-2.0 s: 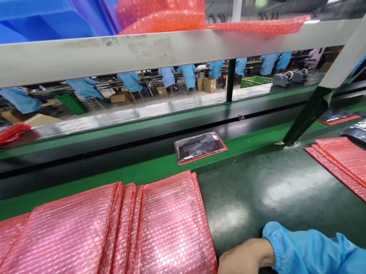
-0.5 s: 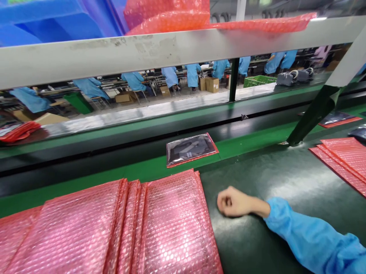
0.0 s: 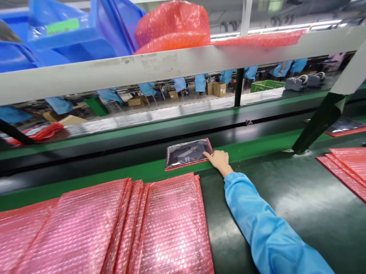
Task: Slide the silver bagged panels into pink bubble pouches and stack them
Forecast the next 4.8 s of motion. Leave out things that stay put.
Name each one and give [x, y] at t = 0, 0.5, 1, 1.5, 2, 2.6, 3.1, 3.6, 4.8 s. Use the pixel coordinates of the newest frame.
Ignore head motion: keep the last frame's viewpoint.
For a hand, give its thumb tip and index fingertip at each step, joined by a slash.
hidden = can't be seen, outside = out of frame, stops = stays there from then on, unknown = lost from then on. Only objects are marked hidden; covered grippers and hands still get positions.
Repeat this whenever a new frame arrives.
silver bagged panel: [188, 153] [203, 150] [212, 154] [211, 172] [261, 159] [256, 180] [252, 201] [247, 191] [256, 181]
pink bubble pouch: [190, 164] [198, 159] [230, 163] [188, 180] [194, 178] [190, 171] [195, 169] [192, 170] [203, 165]
right hand: [206, 154]/[214, 158] [226, 144]/[224, 151] [220, 171]/[231, 182] [225, 173]/[224, 178] [290, 160]/[277, 163] unknown

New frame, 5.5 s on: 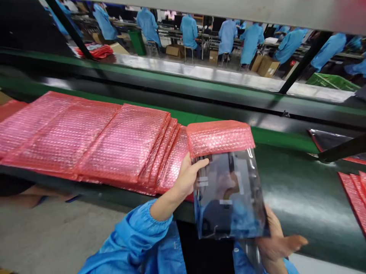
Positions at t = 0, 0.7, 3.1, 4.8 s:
silver bagged panel: [228, 192] outside hidden hidden
pink bubble pouch: [220, 138] [220, 193] [171, 182] [170, 159]
left hand: [212, 162]/[207, 153] [186, 221]/[190, 225] [128, 206]/[118, 220] [77, 193]/[66, 189]

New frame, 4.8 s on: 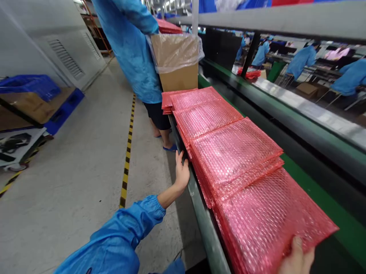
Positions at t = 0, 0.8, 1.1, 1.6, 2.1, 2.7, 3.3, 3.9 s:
pink bubble pouch: [274, 221] [268, 203] stops
left hand: [186, 159]/[184, 150] [208, 240]/[204, 216] outside unknown
right hand: [292, 237]/[308, 234] [313, 256]/[307, 236] unknown

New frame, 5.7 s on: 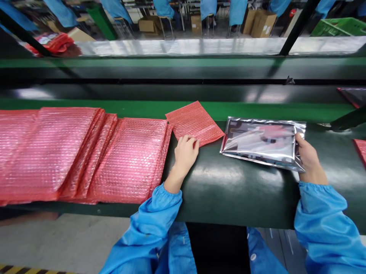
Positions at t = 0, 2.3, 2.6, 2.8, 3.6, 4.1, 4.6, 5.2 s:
silver bagged panel: [263, 143] hidden [253, 144] [257, 142] [226, 256] outside outside outside
pink bubble pouch: [194, 124] [198, 125] [199, 130] [202, 125] [220, 165] [217, 181] [222, 185] [218, 221]
left hand: [199, 141]/[199, 145] [207, 152]/[207, 158] [214, 158]/[215, 163] [222, 156]/[219, 164] [208, 203]/[209, 192] [200, 224]/[194, 201] [185, 225]/[188, 229] outside

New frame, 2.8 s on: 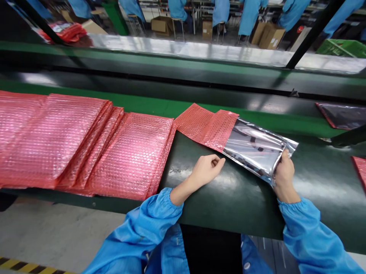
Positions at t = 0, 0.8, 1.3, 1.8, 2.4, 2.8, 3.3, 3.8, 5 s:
silver bagged panel: [259, 149] [221, 262] outside outside outside outside hidden hidden hidden
pink bubble pouch: [206, 127] [221, 168] [217, 184] [221, 189] [214, 225] [214, 211] [225, 170] [241, 161] [132, 156]
left hand: [224, 160]/[220, 167] [207, 205]/[208, 195] [197, 226]/[192, 203] [180, 226]/[183, 230] outside [175, 259]/outside [173, 138]/[151, 159] [217, 141]/[244, 166] [123, 185]/[116, 181]
right hand: [284, 146]/[273, 152] [260, 222]/[252, 215] [244, 236]/[243, 247] [244, 253]/[240, 261] outside outside [293, 149]/[296, 165] [275, 179]/[266, 193] [198, 200]/[200, 204]

